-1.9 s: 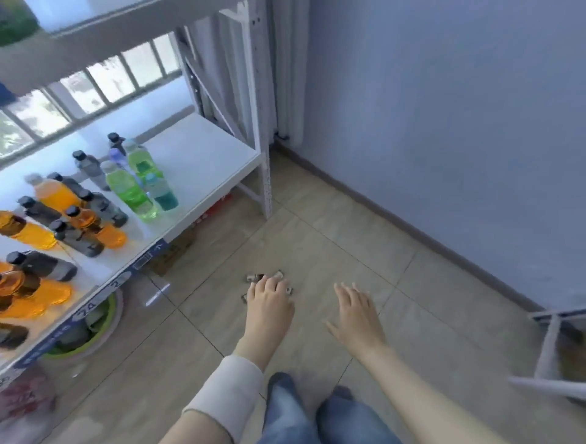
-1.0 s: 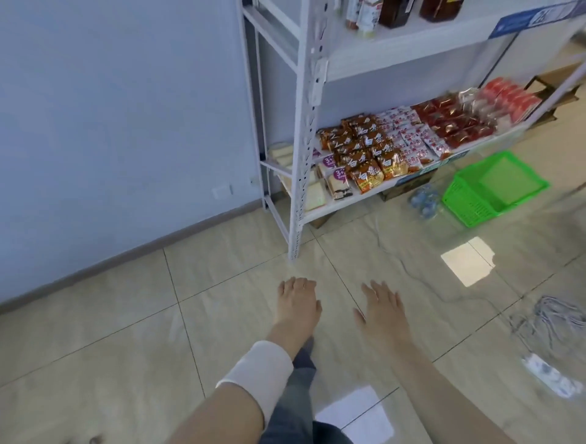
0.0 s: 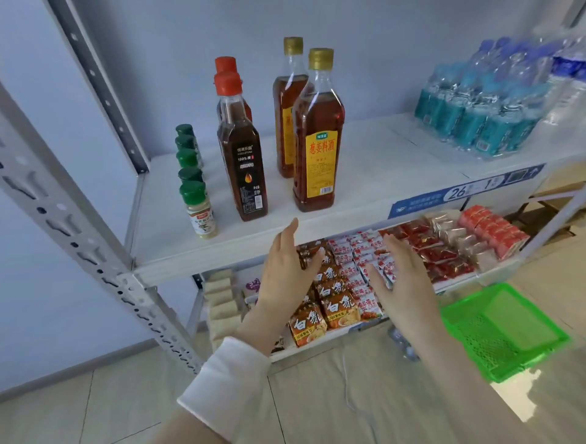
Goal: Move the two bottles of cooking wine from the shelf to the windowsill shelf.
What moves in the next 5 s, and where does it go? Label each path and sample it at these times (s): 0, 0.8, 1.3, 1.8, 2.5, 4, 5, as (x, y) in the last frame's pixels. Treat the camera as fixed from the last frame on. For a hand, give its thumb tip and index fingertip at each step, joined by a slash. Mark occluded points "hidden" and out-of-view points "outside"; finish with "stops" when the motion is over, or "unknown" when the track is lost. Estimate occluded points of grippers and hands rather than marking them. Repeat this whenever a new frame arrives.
gold-capped cooking wine bottle: (318, 137) (312, 143) (302, 144) (298, 143) (342, 161) hidden hidden
gold-capped cooking wine bottle: (287, 114) (287, 114) (287, 114) (293, 108) (372, 115) hidden hidden
left hand: (323, 247)/(296, 214) (328, 157)/(300, 146) (329, 153)/(301, 152) (324, 149)/(295, 148) (375, 169)/(338, 165) unknown
right hand: (366, 265)/(381, 235) (341, 137)/(344, 121) (303, 134)/(301, 114) (290, 134)/(290, 122) (371, 128)/(351, 122) unknown

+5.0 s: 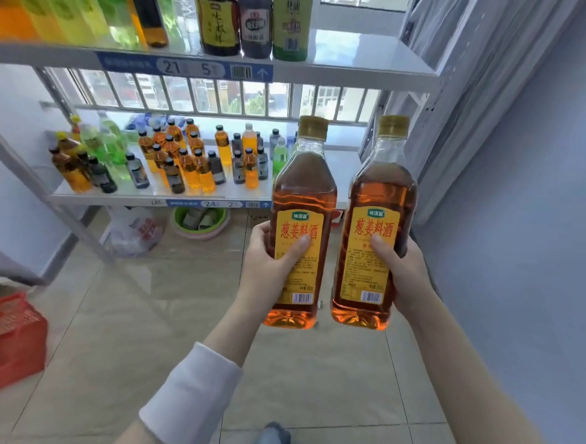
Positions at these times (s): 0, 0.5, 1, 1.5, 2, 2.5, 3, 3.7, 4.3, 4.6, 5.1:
gold-capped cooking wine bottle: (302, 229) (324, 145) (311, 108) (308, 74) (336, 66) (328, 57) (338, 57) (332, 68) (330, 69) (330, 69) (342, 50)
gold-capped cooking wine bottle: (376, 229) (395, 137) (369, 99) (358, 67) (385, 45) (371, 12) outside outside outside outside outside
left hand: (310, 239)/(287, 222) (339, 135)/(320, 136) (318, 95)/(305, 100) (320, 55)/(306, 68) (350, 46)/(334, 56) (340, 23)/(329, 44) (346, 17)/(344, 39) (341, 28)/(332, 57) (338, 30)/(331, 53) (339, 31)/(333, 53) (355, 12)/(341, 39)
right hand: (361, 235)/(364, 227) (382, 136)/(386, 144) (360, 98)/(363, 106) (351, 66)/(353, 77) (380, 41)/(379, 47) (366, 9)/(366, 13) outside outside outside/(318, 0) outside outside/(342, 16)

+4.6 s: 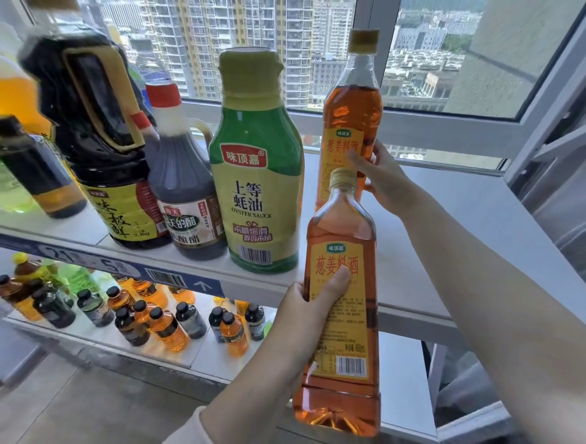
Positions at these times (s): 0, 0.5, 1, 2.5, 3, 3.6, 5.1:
gold-capped cooking wine bottle: (340, 302) (369, 275) (392, 170) (339, 173) (339, 173) (339, 173) hidden
gold-capped cooking wine bottle: (350, 131) (376, 101) (376, 101) (376, 101) (376, 101) (376, 101) hidden
left hand: (351, 273)/(345, 279) (396, 258)/(366, 259) (402, 192)/(358, 165) (353, 249)/(344, 224) (350, 245)/(346, 221) (345, 243)/(337, 218) outside
right hand: (343, 150)/(346, 138) (419, 217)/(376, 207) (414, 153)/(410, 125) (413, 159)/(405, 158) (390, 152)/(338, 160) (389, 157)/(338, 163) outside

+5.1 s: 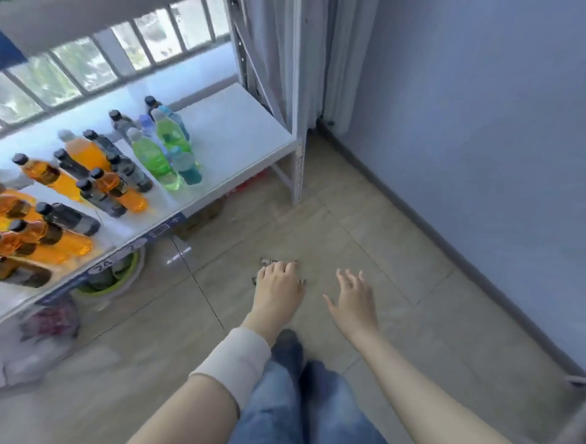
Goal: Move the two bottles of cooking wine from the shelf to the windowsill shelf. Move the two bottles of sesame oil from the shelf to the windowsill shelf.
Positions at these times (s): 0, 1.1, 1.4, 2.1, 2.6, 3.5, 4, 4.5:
left hand: (298, 281)/(294, 262) outside outside unknown
right hand: (324, 290)/(339, 265) outside unknown

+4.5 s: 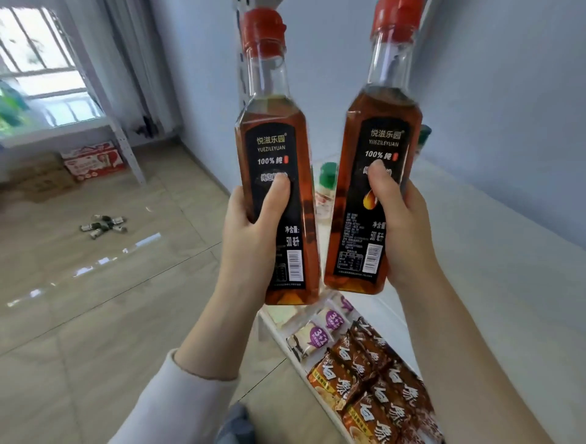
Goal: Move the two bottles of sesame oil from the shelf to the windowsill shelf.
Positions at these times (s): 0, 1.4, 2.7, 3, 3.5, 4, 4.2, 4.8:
red-capped sesame oil bottle: (277, 174) outside outside outside outside stops
red-capped sesame oil bottle: (375, 165) outside outside outside outside outside outside outside
left hand: (290, 183)/(285, 179) outside outside outside outside stops
right hand: (367, 169)/(353, 164) outside outside outside outside outside outside outside

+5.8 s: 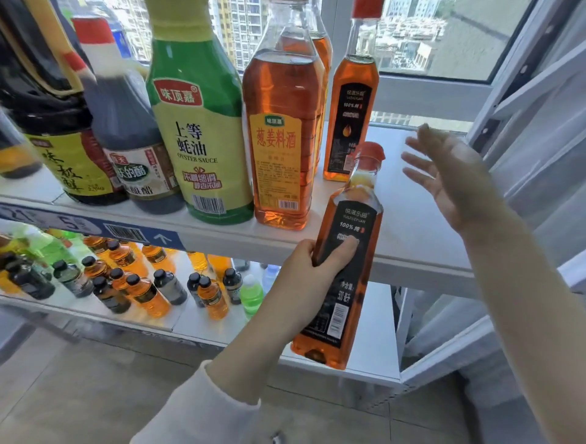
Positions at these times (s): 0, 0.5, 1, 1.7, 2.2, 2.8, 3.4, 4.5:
red-capped sesame oil bottle: (344, 261) (376, 280) (384, 209) (356, 139) (353, 139) (354, 138) (342, 160) hidden
left hand: (362, 237)/(347, 249) (393, 253)/(369, 257) (397, 198)/(369, 190) (319, 220)/(312, 209) (321, 220)/(313, 212) (319, 224)/(314, 215) (283, 280)/(280, 260) unknown
right hand: (421, 126)/(412, 128) (409, 221)/(380, 237) (396, 154)/(392, 158) (360, 125)/(365, 100) (357, 125)/(362, 99) (357, 129)/(366, 100) (369, 277)/(411, 249) unknown

